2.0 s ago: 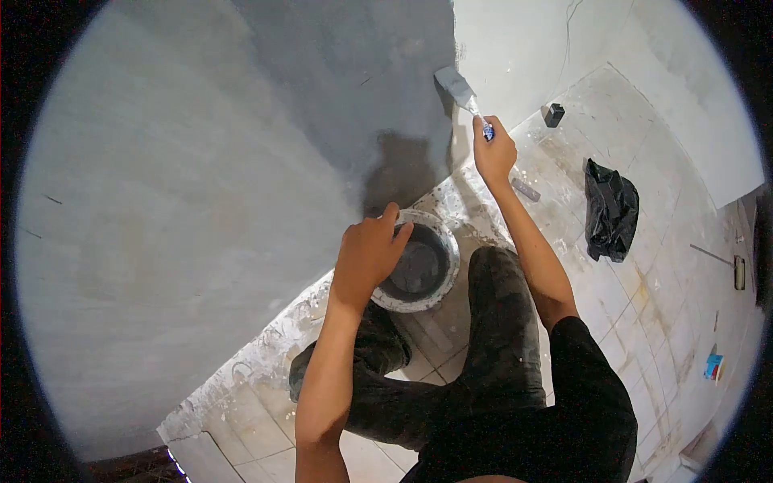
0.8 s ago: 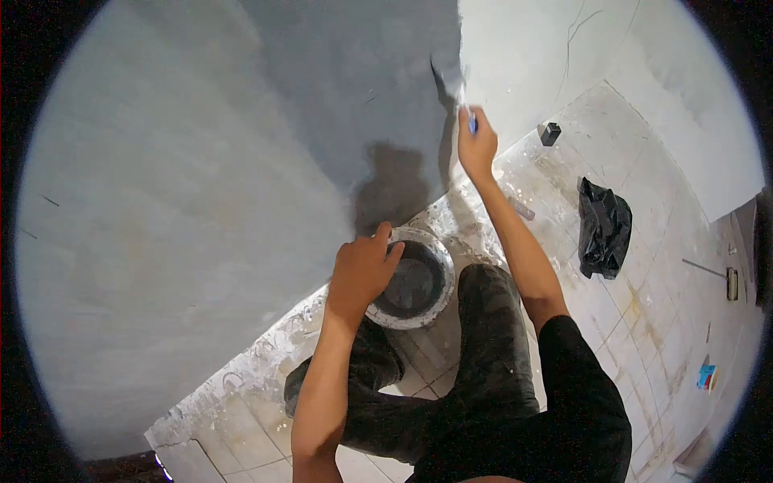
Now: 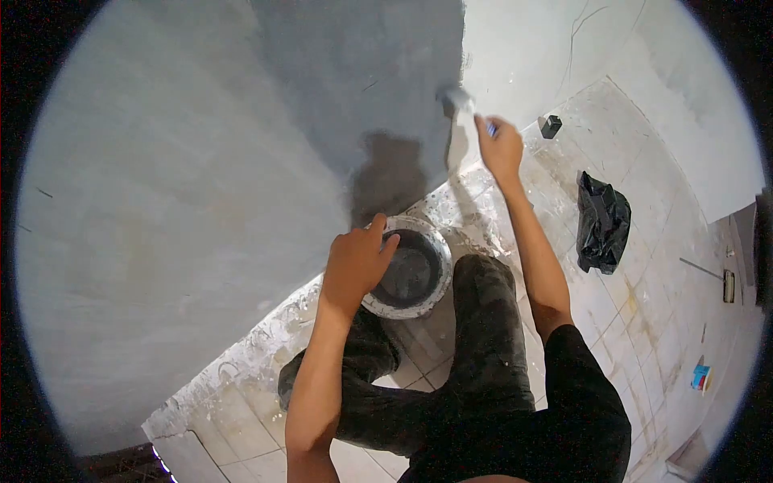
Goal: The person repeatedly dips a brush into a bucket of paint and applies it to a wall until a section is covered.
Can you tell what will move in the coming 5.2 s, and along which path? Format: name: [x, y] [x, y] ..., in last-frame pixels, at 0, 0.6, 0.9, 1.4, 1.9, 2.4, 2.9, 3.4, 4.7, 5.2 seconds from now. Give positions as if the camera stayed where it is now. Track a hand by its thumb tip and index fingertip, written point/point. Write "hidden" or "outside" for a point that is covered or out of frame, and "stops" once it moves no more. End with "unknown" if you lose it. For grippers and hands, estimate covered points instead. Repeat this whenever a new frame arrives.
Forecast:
paintbrush with blue and white handle: [469, 107] [460, 177] [474, 99] [453, 193] [484, 78] [459, 115] [462, 171] [471, 87] [460, 128] [459, 172]
left hand: [396, 239]/[382, 228] [397, 237]/[381, 229] [397, 233]/[381, 225] [382, 232]/[366, 221] [386, 232]/[372, 221] [389, 234]/[374, 225] [389, 221]/[379, 206] [401, 225]/[391, 210] [397, 236]/[381, 219] [396, 233]/[378, 214]
right hand: [475, 117]/[483, 125] [465, 184]/[474, 192] [479, 108]/[482, 118] [458, 197]/[467, 204] [486, 97]/[483, 97] [465, 122]/[473, 128] [464, 174]/[469, 180] [479, 103]/[471, 110] [467, 129]/[466, 138] [463, 171]/[463, 182]

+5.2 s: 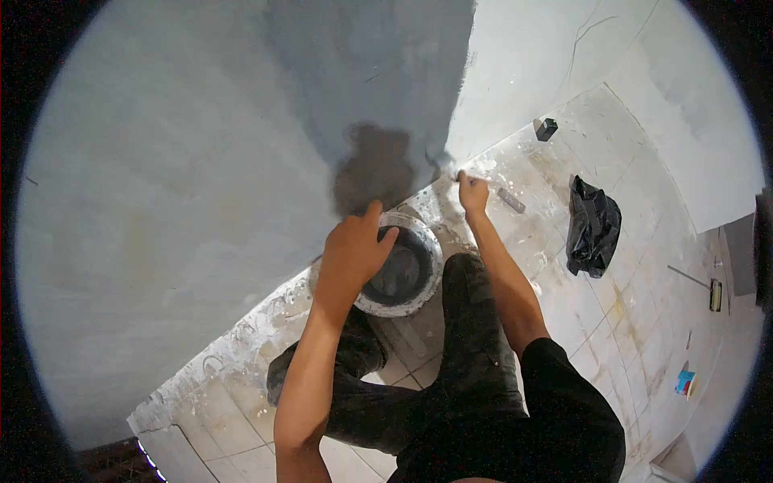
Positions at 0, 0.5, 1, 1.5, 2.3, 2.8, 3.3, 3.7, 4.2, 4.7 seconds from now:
paintbrush with blue and white handle: [454, 170] [506, 40] [437, 202] [389, 262] [386, 249] [385, 283] [441, 223] [485, 99] [460, 117] [468, 127]
left hand: [391, 231]/[373, 210] [386, 238]/[362, 226] [372, 229]/[348, 216] [343, 229]/[324, 219] [358, 228]/[335, 221] [351, 232]/[332, 223] [357, 238]/[338, 231] [374, 247]/[355, 240] stops
right hand: [458, 170]/[457, 181] [513, 56]/[491, 62] [446, 213]/[446, 218] [400, 260]/[405, 258] [400, 255]/[406, 256] [390, 277]/[397, 276] [461, 227]/[454, 243] [494, 127]/[488, 136] [465, 133]/[468, 136] [474, 136]/[483, 139]

